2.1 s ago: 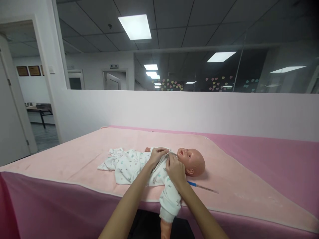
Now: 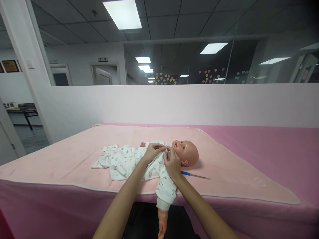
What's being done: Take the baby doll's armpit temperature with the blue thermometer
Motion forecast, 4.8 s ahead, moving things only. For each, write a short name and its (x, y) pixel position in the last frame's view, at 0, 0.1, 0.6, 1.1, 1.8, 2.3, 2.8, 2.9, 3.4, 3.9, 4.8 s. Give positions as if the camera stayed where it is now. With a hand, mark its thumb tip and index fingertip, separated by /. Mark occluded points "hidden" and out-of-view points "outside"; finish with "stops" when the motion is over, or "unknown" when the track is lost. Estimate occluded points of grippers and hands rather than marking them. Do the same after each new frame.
left hand: (166, 149)/(166, 148) (166, 149)/(166, 147) (166, 149)/(165, 147) (166, 149)/(166, 148) (165, 149)/(165, 148) (166, 149)/(165, 148) (165, 149)/(166, 148) (165, 150)/(166, 149) (152, 152)/(155, 151) (150, 153)/(153, 152) (148, 152)/(152, 151)
right hand: (167, 153)/(166, 148) (167, 153)/(166, 148) (168, 153)/(165, 149) (169, 154)/(164, 152) (166, 152)/(165, 151) (166, 152)/(165, 152) (168, 153)/(166, 152) (168, 153)/(165, 152) (154, 154)/(150, 153) (153, 156)/(151, 155) (151, 158)/(149, 157)

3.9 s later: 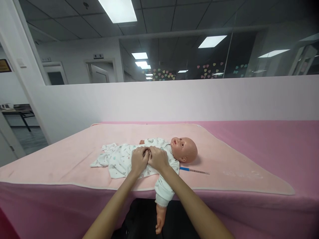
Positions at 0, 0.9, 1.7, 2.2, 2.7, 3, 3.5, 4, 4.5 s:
left hand: (148, 151)/(151, 150) (146, 150)/(150, 148) (145, 147)/(145, 143) (149, 148)/(151, 151) stops

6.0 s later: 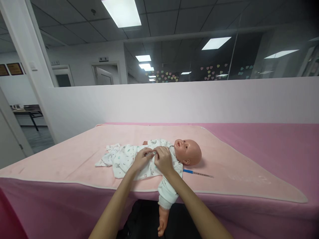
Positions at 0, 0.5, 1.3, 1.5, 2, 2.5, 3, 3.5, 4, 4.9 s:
left hand: (154, 154)/(156, 153) (153, 155)/(153, 156) (148, 155)/(142, 162) (143, 155)/(137, 163) (138, 158)/(136, 162) (136, 159)/(135, 164) (139, 156)/(138, 160) (144, 159)/(145, 156) stops
right hand: (159, 154)/(153, 153) (159, 154)/(154, 153) (160, 154)/(154, 152) (160, 154)/(154, 152) (140, 160)/(137, 159) (139, 162)/(138, 161) (142, 156)/(141, 159) (144, 156)/(142, 156) (147, 157)/(145, 155) (149, 156)/(144, 154)

